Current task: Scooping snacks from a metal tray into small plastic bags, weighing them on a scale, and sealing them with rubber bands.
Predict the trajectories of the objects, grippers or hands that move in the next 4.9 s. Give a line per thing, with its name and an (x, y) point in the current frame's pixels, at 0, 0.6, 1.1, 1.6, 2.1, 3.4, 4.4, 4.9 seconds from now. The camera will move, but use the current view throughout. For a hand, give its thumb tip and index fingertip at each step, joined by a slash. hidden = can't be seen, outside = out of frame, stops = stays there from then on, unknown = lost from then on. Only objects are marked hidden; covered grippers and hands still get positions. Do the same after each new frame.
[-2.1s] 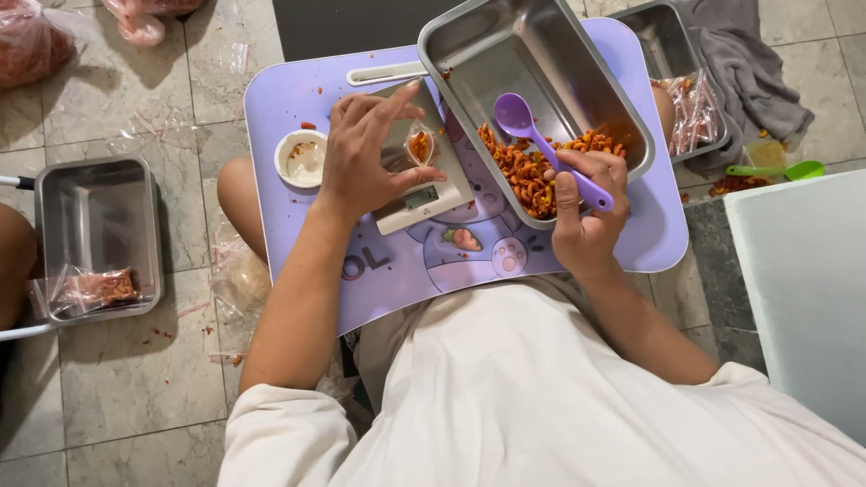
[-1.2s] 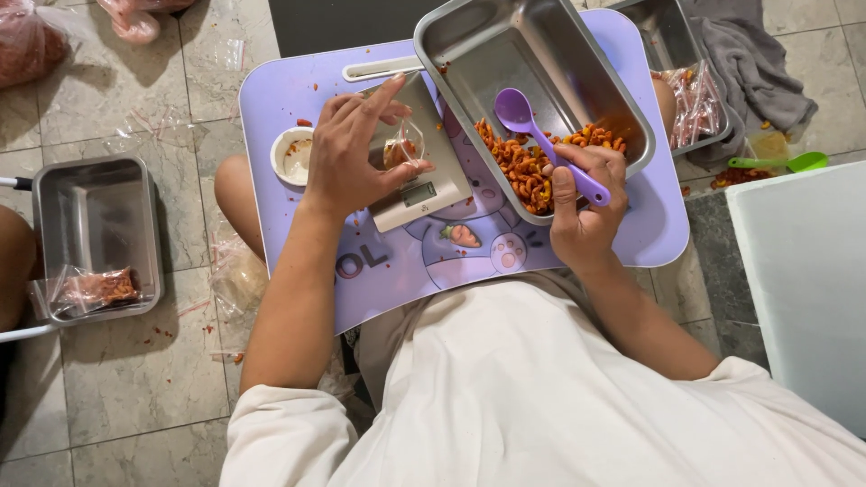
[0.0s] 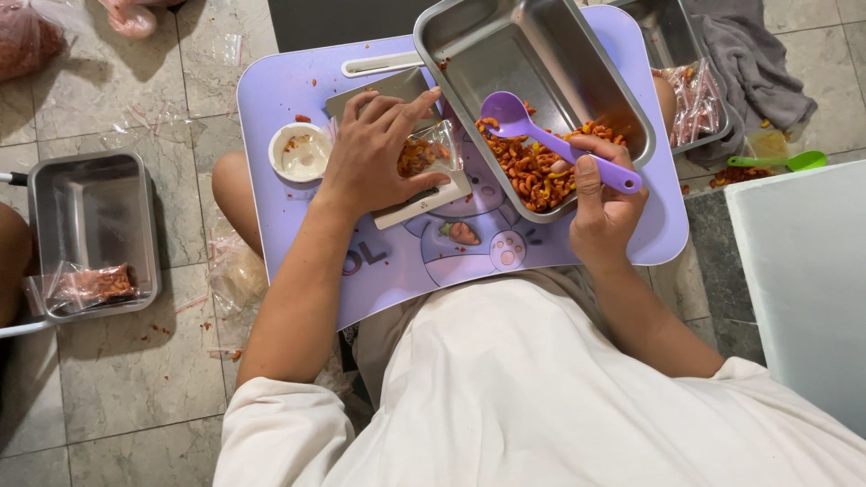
purple plastic spoon: (556, 142) (562, 139) (568, 136) (512, 161) (559, 141) (553, 138) (559, 138) (559, 131)
left hand: (452, 177)/(436, 90) (454, 170)/(449, 86) (460, 162)/(453, 83) (454, 150)/(423, 70) (450, 152)/(424, 70) (431, 151)/(404, 83) (466, 165)/(427, 68) (456, 158)/(433, 73)
right hand: (579, 162)/(573, 143) (591, 160)/(584, 140) (599, 161)/(596, 139) (525, 206)/(525, 184) (565, 169)/(567, 147) (564, 165)/(561, 146) (594, 153)/(588, 138) (591, 150)/(587, 132)

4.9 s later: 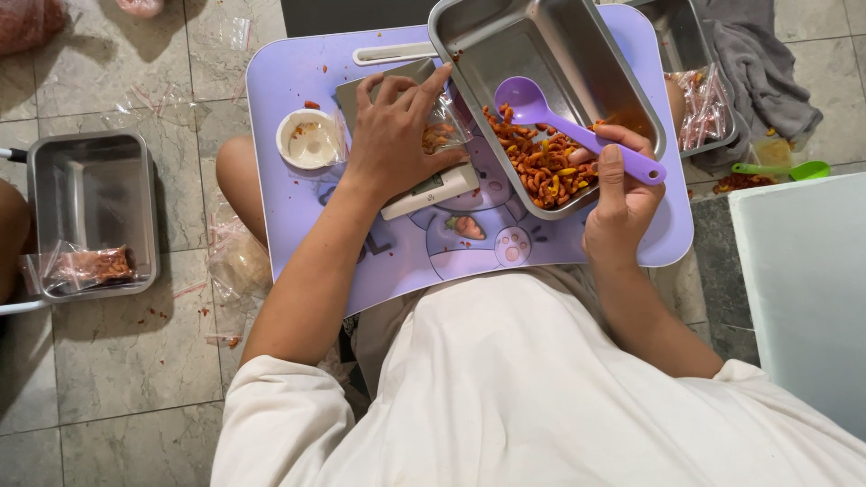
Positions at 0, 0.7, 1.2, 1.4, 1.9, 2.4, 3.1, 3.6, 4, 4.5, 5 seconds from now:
purple plastic spoon: (574, 130) (573, 120) (566, 135) (559, 139) (561, 133) (573, 130) stops
left hand: (465, 153)/(447, 64) (458, 133)/(442, 58) (459, 143)/(452, 72) (460, 143)/(455, 76) (453, 168)/(447, 67) (440, 156)/(435, 60) (448, 151)/(426, 51) (461, 163)/(430, 51) (473, 158)/(446, 53) (471, 152)/(448, 54) (471, 151)/(444, 54)
right hand: (606, 150)/(602, 132) (598, 165)/(601, 135) (575, 161)/(575, 141) (575, 160)/(571, 144) (582, 151)/(577, 134) (598, 148)/(594, 130) (605, 150)/(600, 131) stops

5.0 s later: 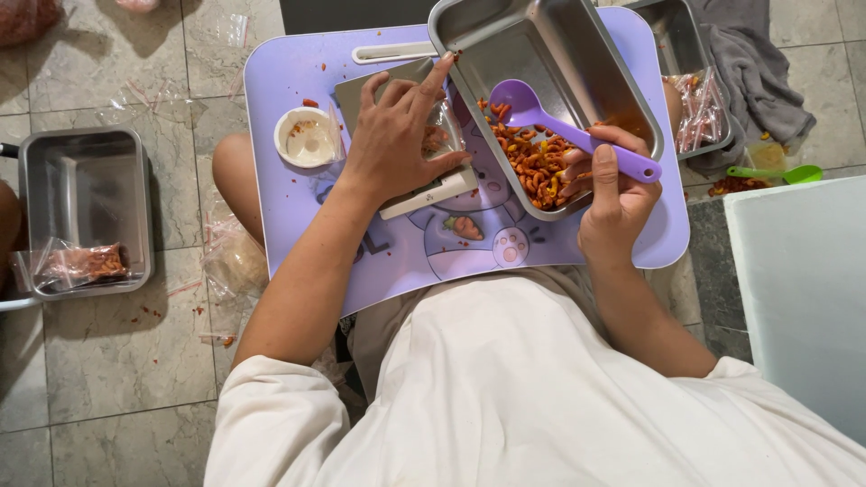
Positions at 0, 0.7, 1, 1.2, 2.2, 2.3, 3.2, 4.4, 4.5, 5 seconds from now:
purple plastic spoon: (570, 131) (577, 123) (528, 148) (568, 127) (554, 133) (554, 133) (553, 133) (568, 124) stops
left hand: (470, 153)/(445, 56) (463, 137)/(437, 54) (464, 139)/(438, 53) (458, 142)/(440, 53) (476, 146)/(435, 51) (476, 146)/(436, 51) (470, 136)/(433, 51) stops
right hand: (601, 150)/(599, 132) (606, 167)/(612, 138) (552, 187)/(554, 162) (584, 163)/(590, 138) (573, 154)/(572, 134) (573, 154)/(571, 135) (572, 155)/(570, 136) (607, 136)/(600, 118) (606, 136)/(603, 118) (597, 142)/(599, 123)

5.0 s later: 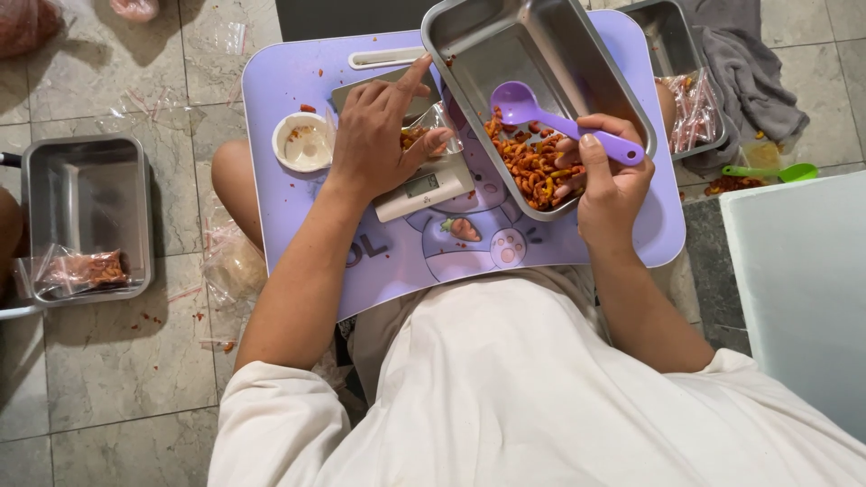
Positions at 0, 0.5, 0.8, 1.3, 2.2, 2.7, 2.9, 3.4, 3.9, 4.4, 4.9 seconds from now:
purple plastic spoon: (563, 124) (555, 121) (548, 128) (565, 124) (569, 108) (571, 107) (580, 119) (576, 132) (583, 123) (580, 120) (511, 143)
small clear plastic snack bag: (422, 134) (422, 135) (420, 134) (422, 128) (428, 115) (429, 114) (429, 115) (429, 120) (430, 129) (433, 129) (424, 123)
left hand: (456, 133)/(424, 56) (455, 133)/(426, 59) (453, 132)/(427, 60) (453, 128)/(427, 54) (460, 118)/(430, 47) (460, 119)/(433, 49) (458, 118)/(431, 47) (457, 120)/(430, 50) (461, 147)/(435, 53) (460, 142)/(444, 60) (453, 129)/(428, 49)
right hand: (586, 139)/(588, 121) (572, 138)/(574, 118) (572, 144)/(571, 126) (607, 135)/(600, 120) (591, 128)/(590, 113) (594, 127)/(594, 110) (609, 140)/(609, 122) (606, 150)/(604, 140) (620, 141)/(620, 126) (615, 139)/(617, 125) (530, 184)/(530, 165)

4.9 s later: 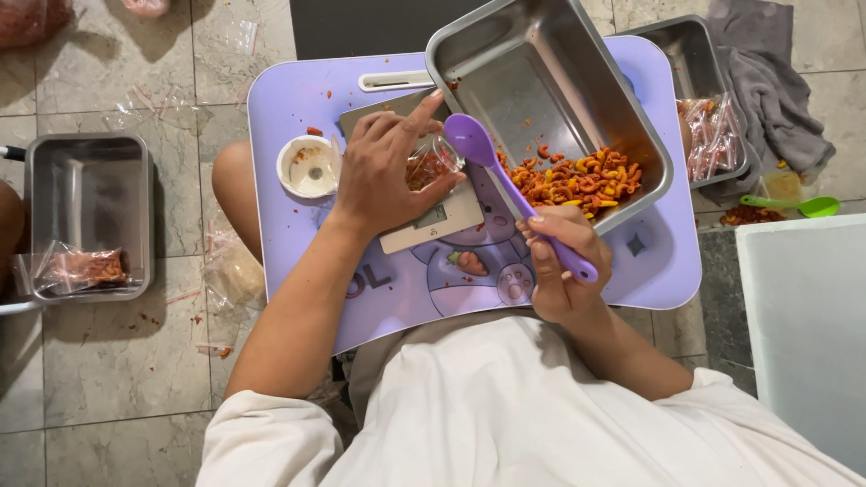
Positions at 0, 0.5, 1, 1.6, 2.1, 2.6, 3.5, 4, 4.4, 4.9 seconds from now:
purple plastic spoon: (517, 198) (572, 181) (564, 182) (563, 187) (562, 188) (561, 190) (540, 188) stops
left hand: (459, 168)/(435, 93) (466, 179)/(440, 92) (470, 182)/(440, 93) (467, 188)/(445, 93) (466, 187)/(446, 95) (465, 186)/(445, 96) (464, 186)/(447, 97) (460, 192)/(447, 97) stops
right hand: (535, 241)/(535, 223) (587, 215)/(589, 198) (573, 220)/(573, 204) (575, 221)/(568, 206) (574, 222)/(566, 206) (573, 221)/(564, 206) (548, 224)/(544, 197) (574, 222)/(566, 198) (548, 219)/(547, 196) (569, 224)/(561, 200)

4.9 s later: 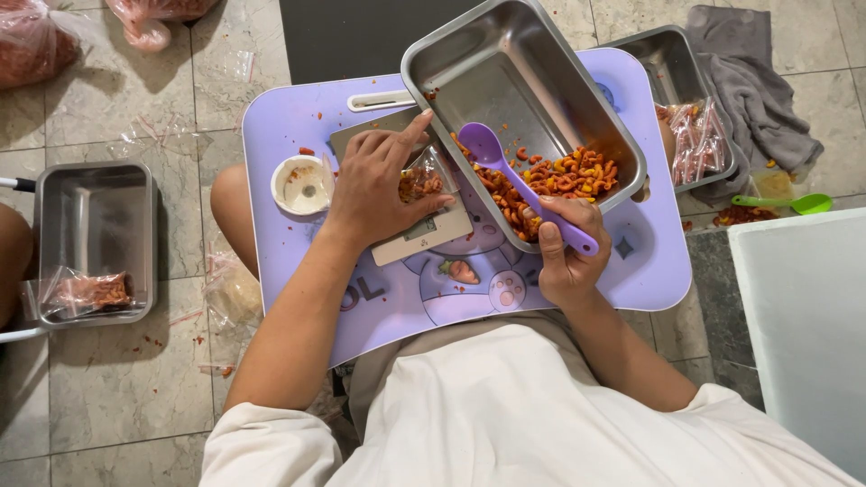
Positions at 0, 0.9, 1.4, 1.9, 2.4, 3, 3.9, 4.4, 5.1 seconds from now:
purple plastic spoon: (524, 188) (526, 170) (522, 184) (536, 181) (533, 181) (518, 187) (526, 158) stops
small clear plastic snack bag: (422, 177) (422, 179) (421, 179) (415, 173) (425, 178) (422, 165) (576, 258) (746, 102) (680, 119)
left hand: (449, 202)/(430, 111) (451, 200)/(429, 110) (448, 201)/(428, 110) (440, 166)/(414, 97) (445, 195)/(437, 112) (441, 179)/(425, 116) (575, 310)/(559, 233) (347, 228)/(289, 191) (249, 215)/(224, 220)
right hand: (550, 224)/(541, 202) (537, 207)/(535, 184) (554, 219)/(540, 193) (583, 216)/(565, 193) (576, 217)/(561, 193) (529, 254)/(534, 200) (587, 268)/(593, 269) (785, 92)/(781, 91) (705, 109)/(696, 116)

